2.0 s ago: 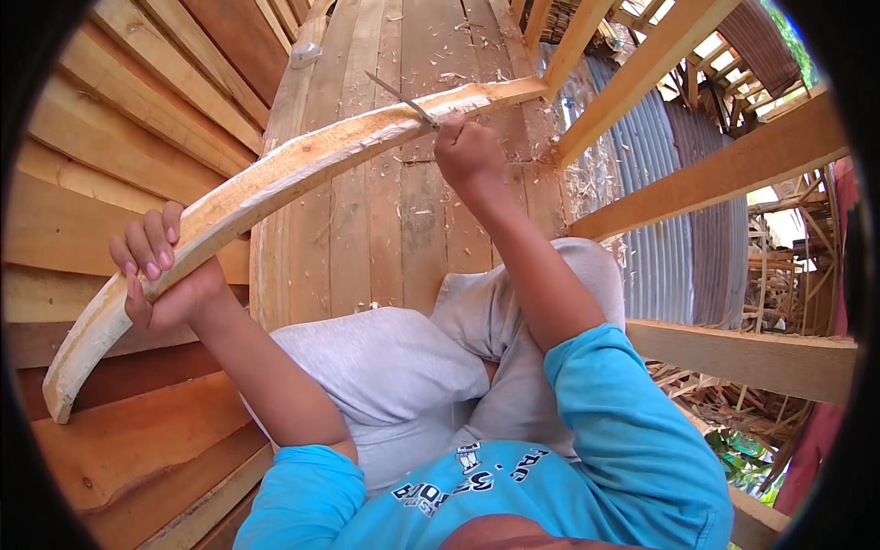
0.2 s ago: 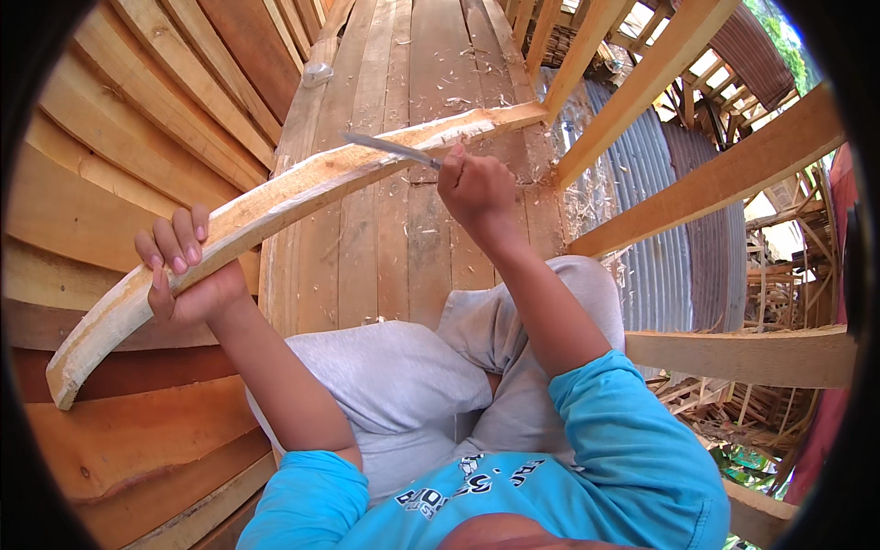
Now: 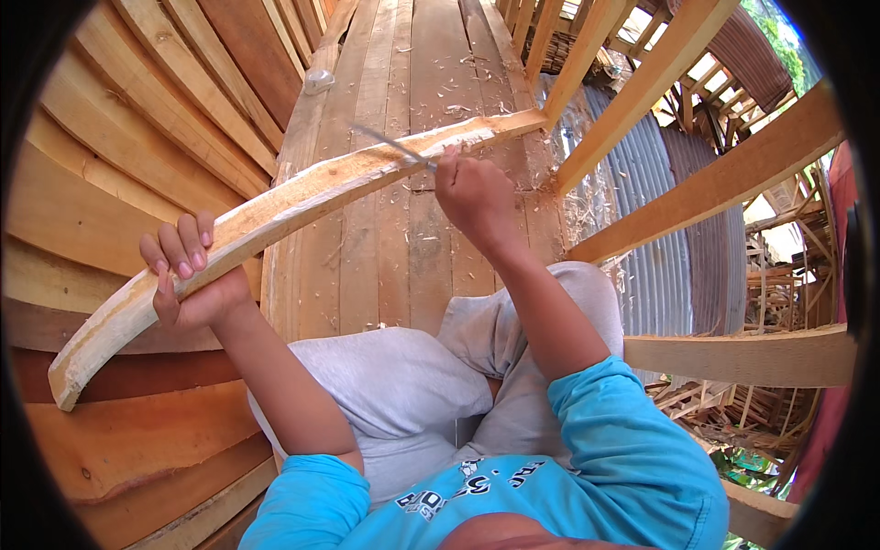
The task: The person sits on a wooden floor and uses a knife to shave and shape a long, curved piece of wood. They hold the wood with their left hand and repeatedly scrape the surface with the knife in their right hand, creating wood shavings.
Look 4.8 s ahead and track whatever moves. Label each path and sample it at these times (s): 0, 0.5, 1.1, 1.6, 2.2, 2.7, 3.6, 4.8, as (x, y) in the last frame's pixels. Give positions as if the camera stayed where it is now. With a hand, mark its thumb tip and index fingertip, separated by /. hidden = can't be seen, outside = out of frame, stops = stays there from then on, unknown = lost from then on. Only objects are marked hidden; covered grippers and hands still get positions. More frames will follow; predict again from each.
long curved piece of wood: (298, 197) (304, 193) (309, 192) (316, 189) (315, 188) (309, 190) (304, 193) (323, 187)
knife with dark handle: (418, 157) (460, 136) (466, 124) (453, 139) (458, 143) (466, 142) (511, 137) (468, 131)
right hand: (465, 147)/(465, 177) (481, 142)/(480, 172) (479, 137)/(475, 158) (456, 146)/(461, 177) (458, 143)/(477, 178) (469, 141)/(486, 170) (517, 119)/(526, 155) (468, 141)/(488, 170)

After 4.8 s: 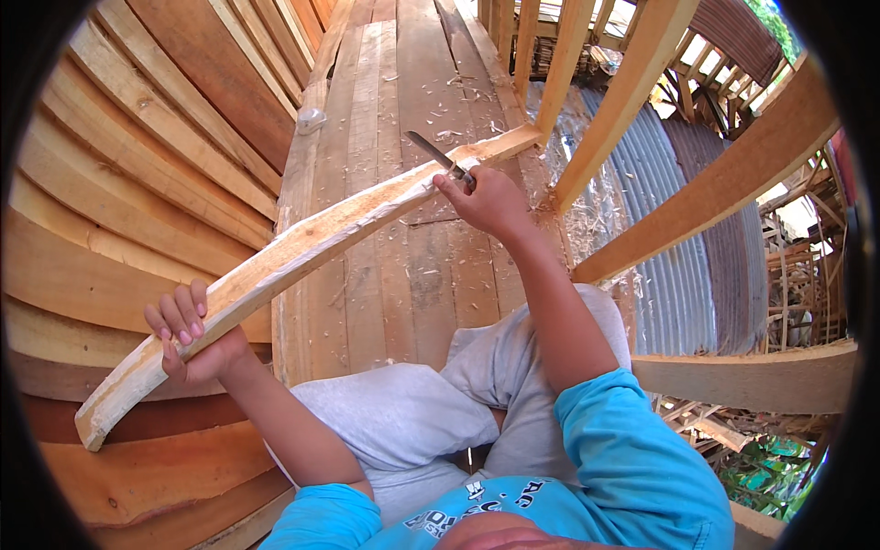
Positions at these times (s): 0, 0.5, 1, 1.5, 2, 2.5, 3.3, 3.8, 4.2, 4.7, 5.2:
knife with dark handle: (448, 164) (450, 167) (488, 172) (584, 184) (554, 225) (566, 221) (560, 225) (560, 192) (561, 207) (566, 190) (560, 224)
right hand: (448, 175)/(474, 200) (450, 170)/(470, 201) (496, 179)/(531, 202) (599, 201)/(597, 201) (563, 235)/(569, 232) (577, 229)/(578, 243) (563, 241)/(562, 249) (551, 217)/(552, 227) (572, 224)/(573, 226) (575, 215)/(572, 218) (554, 240)/(558, 252)

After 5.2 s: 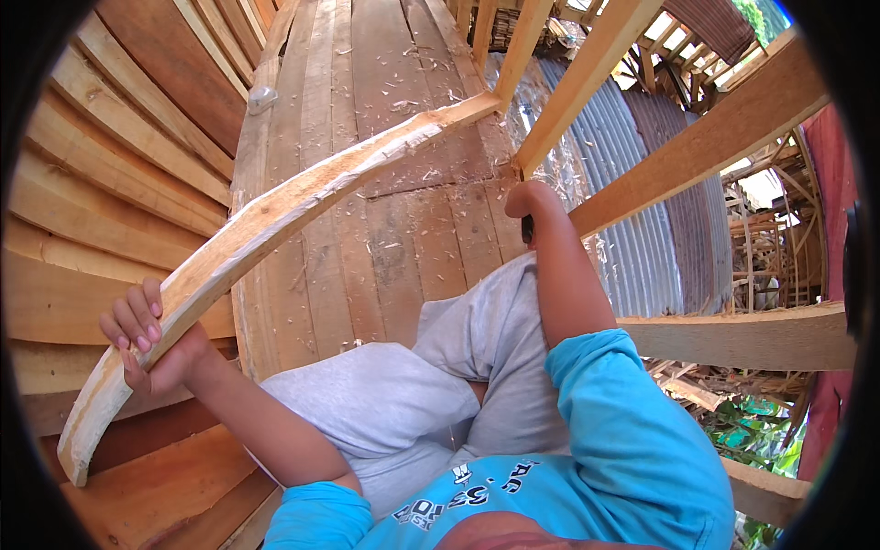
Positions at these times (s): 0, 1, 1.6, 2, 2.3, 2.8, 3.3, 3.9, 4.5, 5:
long curved piece of wood: (259, 228) (260, 224) (256, 229) (260, 227) (255, 229) (256, 228) (264, 222) (258, 222) (250, 230) (242, 241)
knife with dark handle: (524, 190) (498, 207) (468, 187) (459, 196) (461, 192) (456, 211) (479, 209) (429, 123) (361, 173) (348, 183)
left hand: (128, 356)/(126, 346) (130, 339)/(128, 336) (129, 335)/(129, 334) (126, 339)/(130, 337) (125, 342)/(129, 339) (127, 337)/(131, 335) (129, 334)/(132, 333) (124, 345)/(126, 340) stops
right hand: (519, 206)/(523, 219) (492, 219)/(492, 217) (469, 216)/(468, 212) (462, 227)/(464, 228) (476, 228)/(474, 226) (479, 238)/(475, 240) (484, 226)/(484, 226) (446, 147)/(455, 145) (382, 188)/(397, 200) (384, 168)/(396, 197)

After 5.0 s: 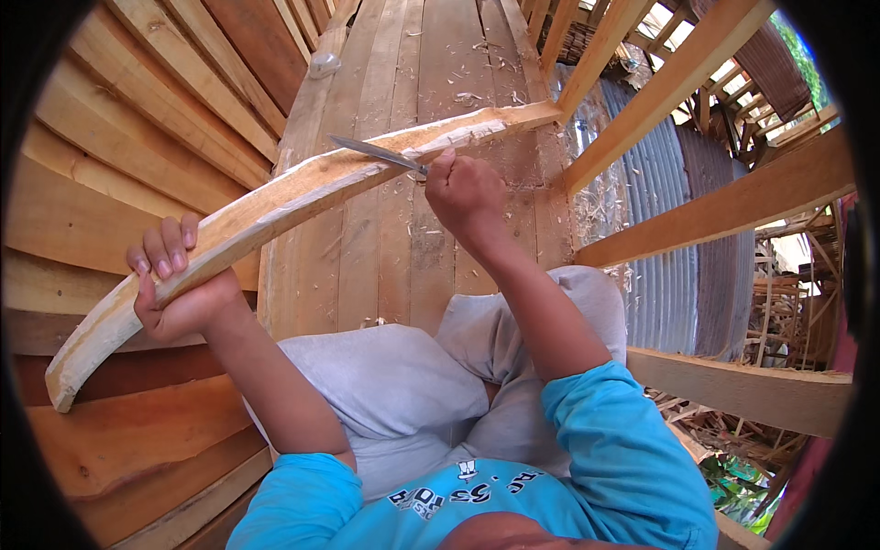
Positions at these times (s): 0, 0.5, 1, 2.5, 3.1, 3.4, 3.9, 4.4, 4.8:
long curved piece of wood: (291, 197) (259, 214) (269, 208) (286, 197) (296, 190) (288, 194) (287, 195) (273, 206) (264, 209)
knife with dark handle: (404, 162) (424, 149) (420, 146) (412, 155) (477, 131) (465, 129) (473, 135) (455, 144) (476, 130)
right hand: (443, 154)/(448, 185) (459, 157)/(457, 184) (455, 150)/(454, 180) (449, 148)/(450, 180) (506, 135)/(494, 161) (493, 138)/(480, 166) (502, 144)/(490, 174) (476, 153)/(466, 174) (500, 132)/(490, 154)

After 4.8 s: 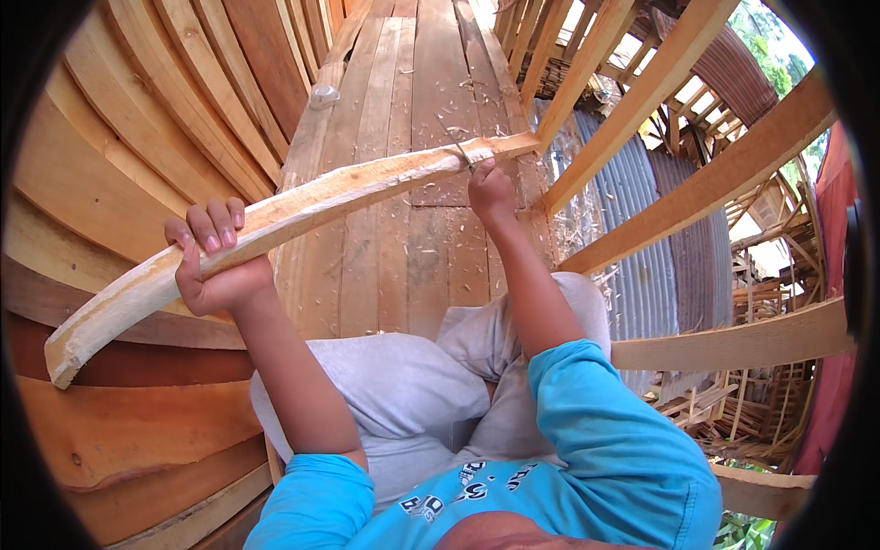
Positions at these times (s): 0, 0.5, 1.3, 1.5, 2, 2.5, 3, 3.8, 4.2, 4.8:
long curved piece of wood: (305, 203) (303, 203) (325, 194) (325, 196) (299, 207) (312, 208) (299, 180) (320, 194) (329, 190) (338, 193)
knife with dark handle: (466, 158) (439, 166) (409, 179) (418, 184) (384, 190) (405, 176) (412, 156) (398, 179) (425, 147) (401, 163)
left hand: (191, 245)/(191, 249) (190, 245)/(191, 249) (181, 247)/(182, 247) (181, 248)/(181, 247) (191, 245)/(189, 243) (183, 251)/(183, 252) (186, 219)/(188, 205) (181, 242)/(189, 256) (204, 240)/(207, 257) (217, 256)/(215, 268)
right hand: (487, 159)/(478, 180) (464, 177)/(456, 194) (445, 176)/(446, 203) (451, 176)/(452, 202) (433, 180)/(432, 213) (437, 170)/(439, 209) (425, 173)/(438, 206) (427, 165)/(432, 207) (456, 149)/(453, 183) (456, 156)/(450, 187)

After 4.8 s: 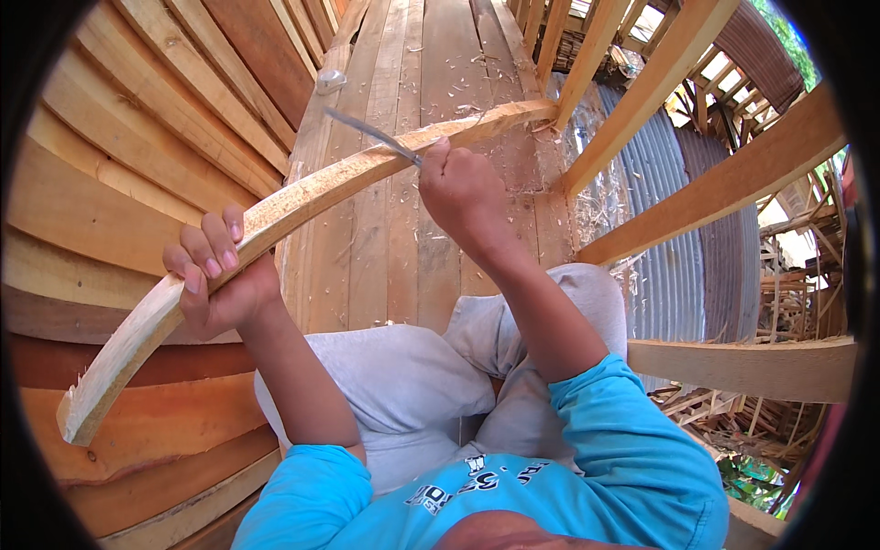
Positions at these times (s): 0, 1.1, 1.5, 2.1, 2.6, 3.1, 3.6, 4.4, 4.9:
long curved piece of wood: (314, 194) (329, 199) (339, 196) (338, 186) (312, 187) (309, 187) (312, 186) (314, 181) (305, 187)
knife with dark handle: (400, 148) (461, 136) (468, 128) (468, 116) (427, 145) (411, 144) (401, 152) (448, 141) (443, 139)
left hand: (193, 272)/(194, 282) (176, 303)/(174, 299) (175, 305)/(170, 303) (173, 300)/(167, 296) (165, 250)/(176, 263) stops
right hand: (458, 138)/(456, 172) (494, 132)/(495, 158) (477, 123)/(492, 172) (455, 128)/(477, 168) (461, 151)/(456, 182) (461, 144)/(458, 173) (457, 144)/(453, 174) (483, 138)/(477, 166) (463, 143)/(462, 173)

